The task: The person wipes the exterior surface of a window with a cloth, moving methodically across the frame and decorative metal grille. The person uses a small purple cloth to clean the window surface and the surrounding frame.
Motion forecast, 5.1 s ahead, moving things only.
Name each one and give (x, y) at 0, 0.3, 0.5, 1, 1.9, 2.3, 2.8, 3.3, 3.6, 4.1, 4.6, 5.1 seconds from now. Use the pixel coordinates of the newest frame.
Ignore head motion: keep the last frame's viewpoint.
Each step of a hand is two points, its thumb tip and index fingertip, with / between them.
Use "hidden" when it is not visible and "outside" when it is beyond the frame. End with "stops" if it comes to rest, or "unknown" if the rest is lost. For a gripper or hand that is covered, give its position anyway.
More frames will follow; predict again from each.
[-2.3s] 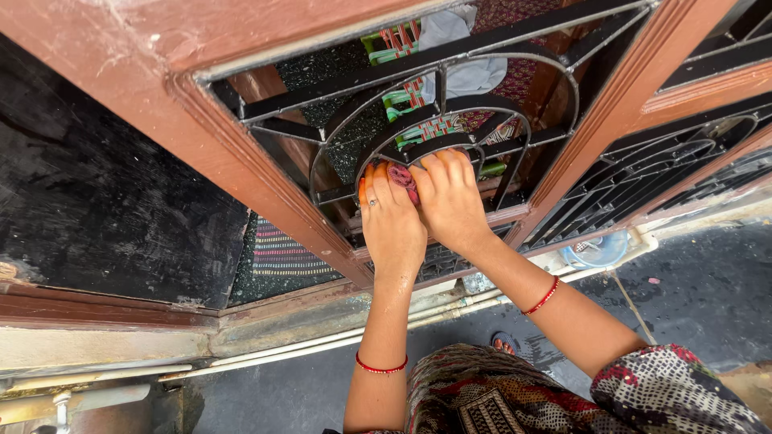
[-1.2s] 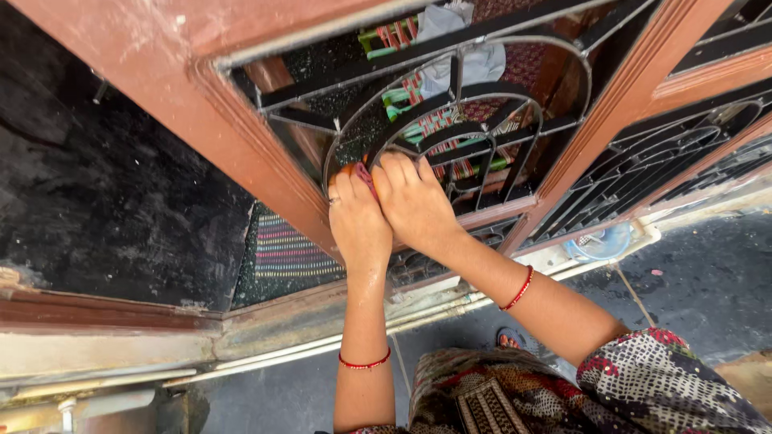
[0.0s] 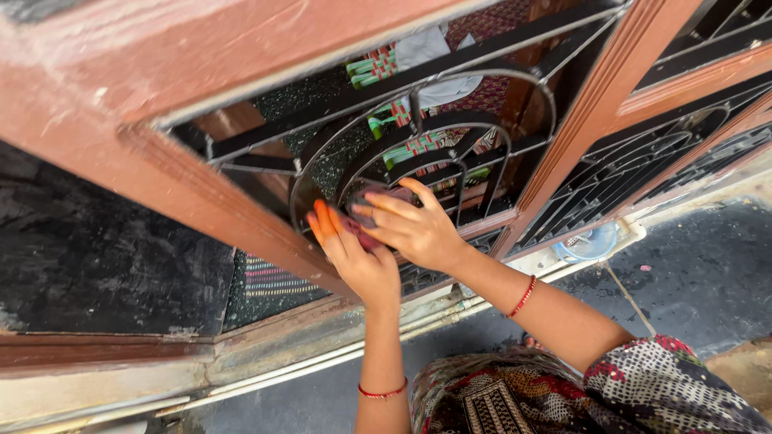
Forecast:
small purple cloth: (368, 219) (422, 198) (445, 198) (566, 153) (725, 74) (686, 89) outside outside (747, 61) (703, 75) outside (760, 55)
left hand: (361, 232)/(334, 207) (430, 214)/(399, 194) (463, 195)/(426, 185) (580, 153)/(548, 140) (720, 92)/(705, 66) (688, 105)/(665, 79) outside/(755, 35) outside (755, 75)/(732, 47) (703, 89)/(686, 67) outside (758, 77)/(743, 46)
right hand: (386, 237)/(374, 227) (444, 216)/(447, 207) (475, 208)/(474, 198) (608, 166)/(611, 152) (726, 89)/(739, 44) (691, 104)/(700, 58) outside outside (759, 81)/(763, 36) (727, 94)/(721, 52) outside (755, 80)/outside

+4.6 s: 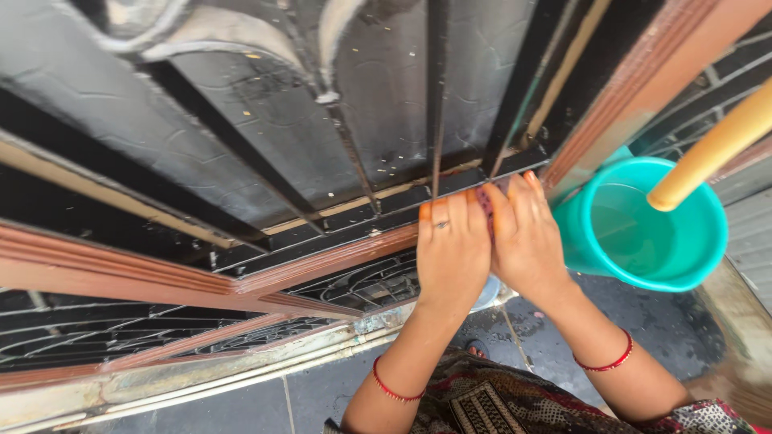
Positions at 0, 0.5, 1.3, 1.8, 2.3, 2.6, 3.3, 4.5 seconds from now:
small purple cloth: (485, 203) (405, 226) (341, 229) (322, 212) (331, 219) (341, 241) (272, 237) (320, 260)
left hand: (479, 224)/(468, 188) (404, 249)/(389, 215) (322, 256)/(310, 223) (333, 240)/(308, 200) (338, 239)/(299, 197) (340, 258)/(310, 221) (280, 259)/(247, 222) (322, 295)/(297, 260)
right hand: (484, 220)/(490, 183) (411, 246)/(410, 208) (344, 234)/(337, 207) (338, 235)/(329, 187) (339, 239)/(330, 195) (344, 256)/(343, 212) (288, 255)/(274, 208) (331, 289)/(325, 261)

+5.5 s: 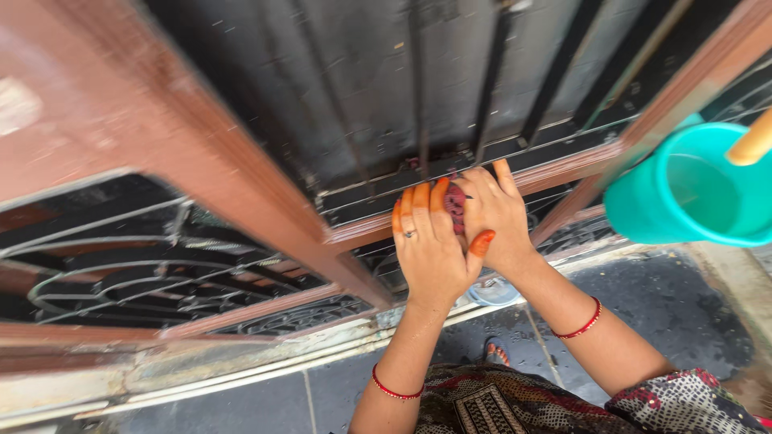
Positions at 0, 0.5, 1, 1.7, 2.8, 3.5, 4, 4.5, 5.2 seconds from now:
small purple cloth: (455, 203) (570, 176) (530, 152) (532, 146) (482, 161) (470, 196) (436, 245) (376, 264) (486, 232)
left hand: (495, 230)/(441, 183) (603, 206)/(561, 155) (527, 166)/(530, 153) (528, 154)/(515, 107) (476, 177)/(458, 127) (471, 243)/(458, 209) (434, 264)/(432, 247) (379, 280)/(367, 256) (489, 248)/(469, 217)
right hand: (447, 215)/(456, 181) (550, 189)/(567, 158) (529, 154)/(538, 125) (519, 163)/(537, 106) (483, 165)/(489, 117) (478, 234)/(485, 206) (447, 253)/(444, 231) (383, 278)/(373, 243) (484, 232)/(484, 215)

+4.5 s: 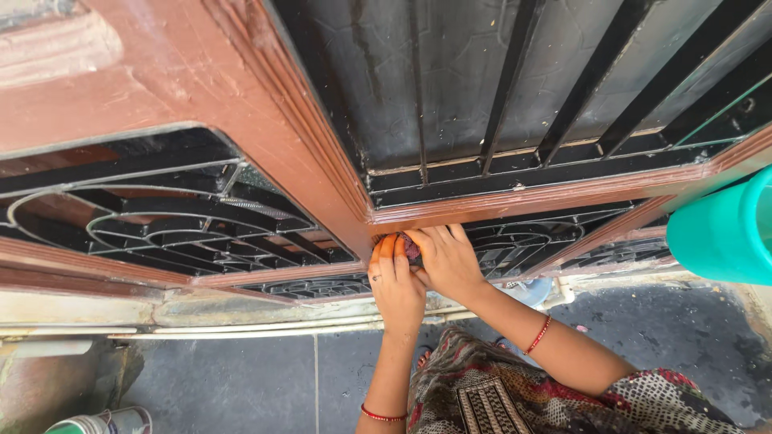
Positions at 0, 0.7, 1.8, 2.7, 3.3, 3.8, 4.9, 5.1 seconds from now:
small purple cloth: (408, 247) (527, 233) (406, 257) (414, 256) (410, 257) (462, 249) (462, 251) (456, 252)
left hand: (408, 264)/(400, 238) (526, 250)/(512, 215) (414, 278)/(394, 253) (422, 278)/(409, 241) (417, 265)/(404, 242) (475, 274)/(457, 239) (472, 277)/(459, 239) (468, 265)/(451, 233)
right hand: (412, 262)/(409, 226) (526, 232)/(528, 216) (423, 273)/(413, 245) (425, 267)/(416, 235) (422, 265)/(413, 232) (480, 264)/(474, 234) (481, 264)/(472, 230) (474, 260)/(469, 226)

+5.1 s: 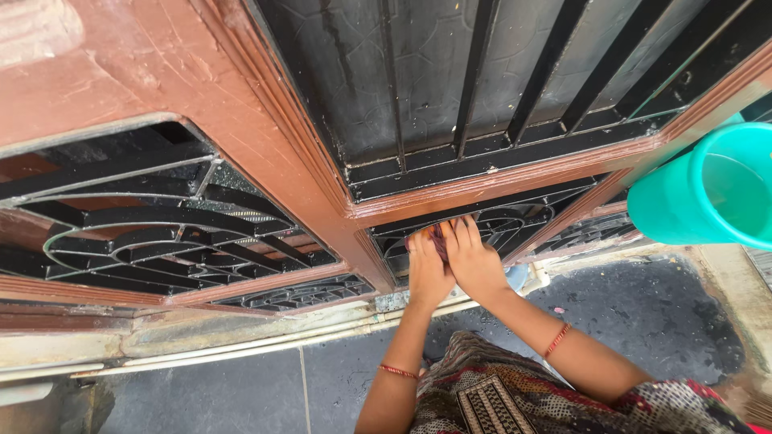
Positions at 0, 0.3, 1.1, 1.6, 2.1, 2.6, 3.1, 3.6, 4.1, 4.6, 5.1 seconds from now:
small purple cloth: (439, 244) (420, 251) (479, 243) (474, 238) (472, 234) (476, 249) (515, 218) (494, 218) (514, 229) (544, 215) (497, 223)
left hand: (451, 256)/(432, 226) (432, 253)/(417, 236) (473, 263)/(469, 231) (473, 249)/(470, 244) (472, 244)/(467, 224) (478, 270)/(475, 241) (509, 234)/(509, 212) (531, 232)/(533, 221) (516, 257)/(524, 237) (535, 215)/(543, 195) (488, 221)/(490, 200)
right hand: (457, 250)/(449, 217) (430, 248)/(427, 234) (493, 257)/(484, 224) (482, 244)/(483, 239) (479, 239)/(479, 229) (498, 264)/(484, 235) (504, 232)/(510, 208) (503, 240)/(515, 221) (511, 241)/(522, 221) (533, 207)/(545, 187) (489, 221)/(497, 191)

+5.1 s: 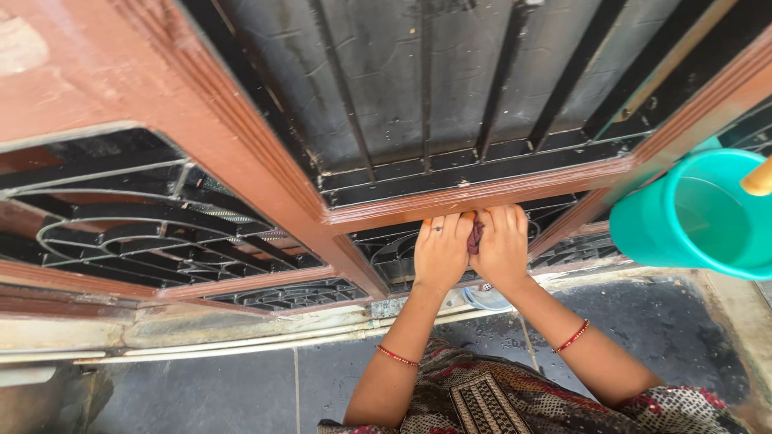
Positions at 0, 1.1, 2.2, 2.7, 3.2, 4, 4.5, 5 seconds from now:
small purple cloth: (475, 235) (408, 260) (418, 260) (399, 266) (389, 264) (383, 266) (393, 254) (448, 245)
left hand: (468, 233)/(470, 212) (431, 274)/(413, 247) (436, 270)/(412, 239) (407, 265)/(394, 245) (406, 262)/(378, 243) (393, 265)/(377, 239) (399, 263)/(383, 233) (443, 239)/(431, 210)
right hand: (468, 233)/(477, 204) (428, 261)/(411, 238) (427, 263)/(419, 233) (407, 264)/(397, 245) (391, 264)/(375, 248) (393, 264)/(380, 237) (402, 253)/(389, 224) (448, 241)/(444, 207)

